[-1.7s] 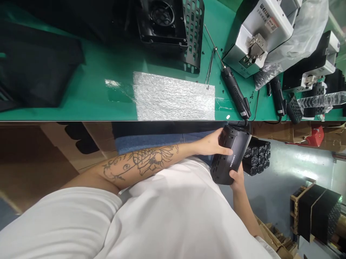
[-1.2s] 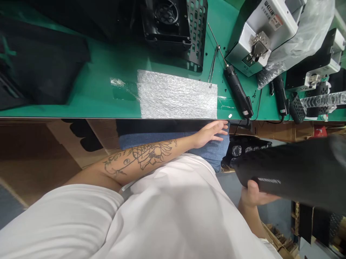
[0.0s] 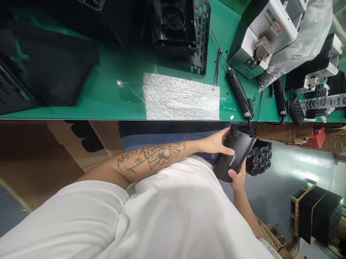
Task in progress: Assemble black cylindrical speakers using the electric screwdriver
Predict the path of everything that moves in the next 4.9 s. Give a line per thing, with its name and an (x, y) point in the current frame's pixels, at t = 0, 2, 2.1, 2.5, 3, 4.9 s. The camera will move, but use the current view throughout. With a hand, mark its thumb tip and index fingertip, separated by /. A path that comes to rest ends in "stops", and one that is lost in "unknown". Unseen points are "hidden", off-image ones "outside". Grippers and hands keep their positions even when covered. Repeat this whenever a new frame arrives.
black speaker with perforated cover: (234, 155) (267, 176) (265, 174) (235, 152) (234, 152) hidden
left hand: (236, 156)/(237, 132) (250, 146)/(254, 168) (245, 155)/(236, 148) (231, 167)/(240, 137) (228, 146)/(234, 139) (216, 113)/(226, 123)

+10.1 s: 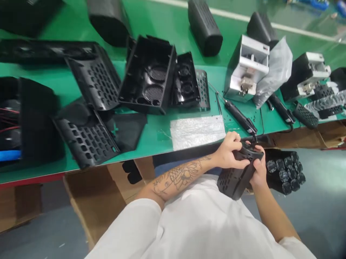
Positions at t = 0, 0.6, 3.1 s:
black speaker with perforated cover: (239, 171) (242, 173) (135, 191)
left hand: (249, 164)/(234, 155) (250, 161)/(242, 156) unknown
right hand: (255, 160)/(254, 148) (261, 160)/(255, 145) (8, 139)/(119, 100)

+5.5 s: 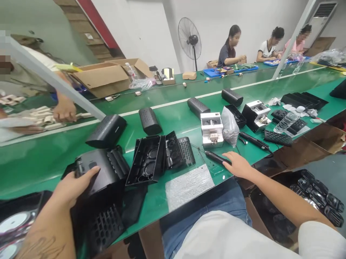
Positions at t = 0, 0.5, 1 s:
left hand: (108, 163)/(93, 163) (143, 159)/(138, 155) (150, 156)/(145, 154)
right hand: (224, 162)/(221, 155) (193, 155)/(194, 146) (180, 145)/(188, 136)

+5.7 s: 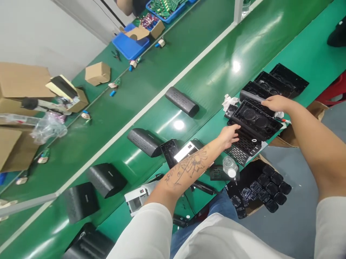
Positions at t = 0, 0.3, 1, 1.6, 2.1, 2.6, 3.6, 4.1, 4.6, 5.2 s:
large open black speaker shell: (256, 119) (240, 119) hidden hidden hidden hidden hidden hidden hidden hidden
black cylindrical speaker: (144, 142) (135, 139) (122, 144) outside outside outside (114, 238) (121, 235) (123, 236) (101, 250)
black cylindrical speaker: (182, 101) (182, 101) (175, 91) (105, 212) (119, 239) (134, 213) (132, 215) (145, 208) (144, 210) (143, 214)
left hand: (241, 125)/(235, 124) (160, 132)/(151, 128) (132, 140)/(120, 140) outside/(57, 248) outside/(81, 257) outside/(96, 252) (97, 258)/(112, 237) (105, 256)/(114, 241) (119, 253)/(112, 248) outside

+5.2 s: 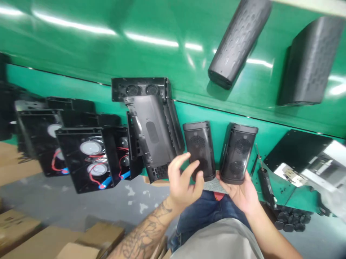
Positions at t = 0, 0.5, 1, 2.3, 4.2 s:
black cylindrical speaker: (238, 153) (244, 159) stops
black cylindrical speaker with white logo: (240, 42) (245, 41) (235, 14) (215, 156) (187, 164)
black cylindrical speaker: (310, 63) (321, 65) outside (314, 201) (279, 184)
left hand: (199, 171)/(200, 161) (250, 70)/(235, 36) (243, 69)/(212, 27) (219, 198)/(199, 151) (187, 182)/(196, 151)
right hand: (240, 168)/(223, 168) (295, 111)/(322, 92) (331, 78)/(337, 73) (315, 246)/(280, 167) (297, 188)/(280, 176)

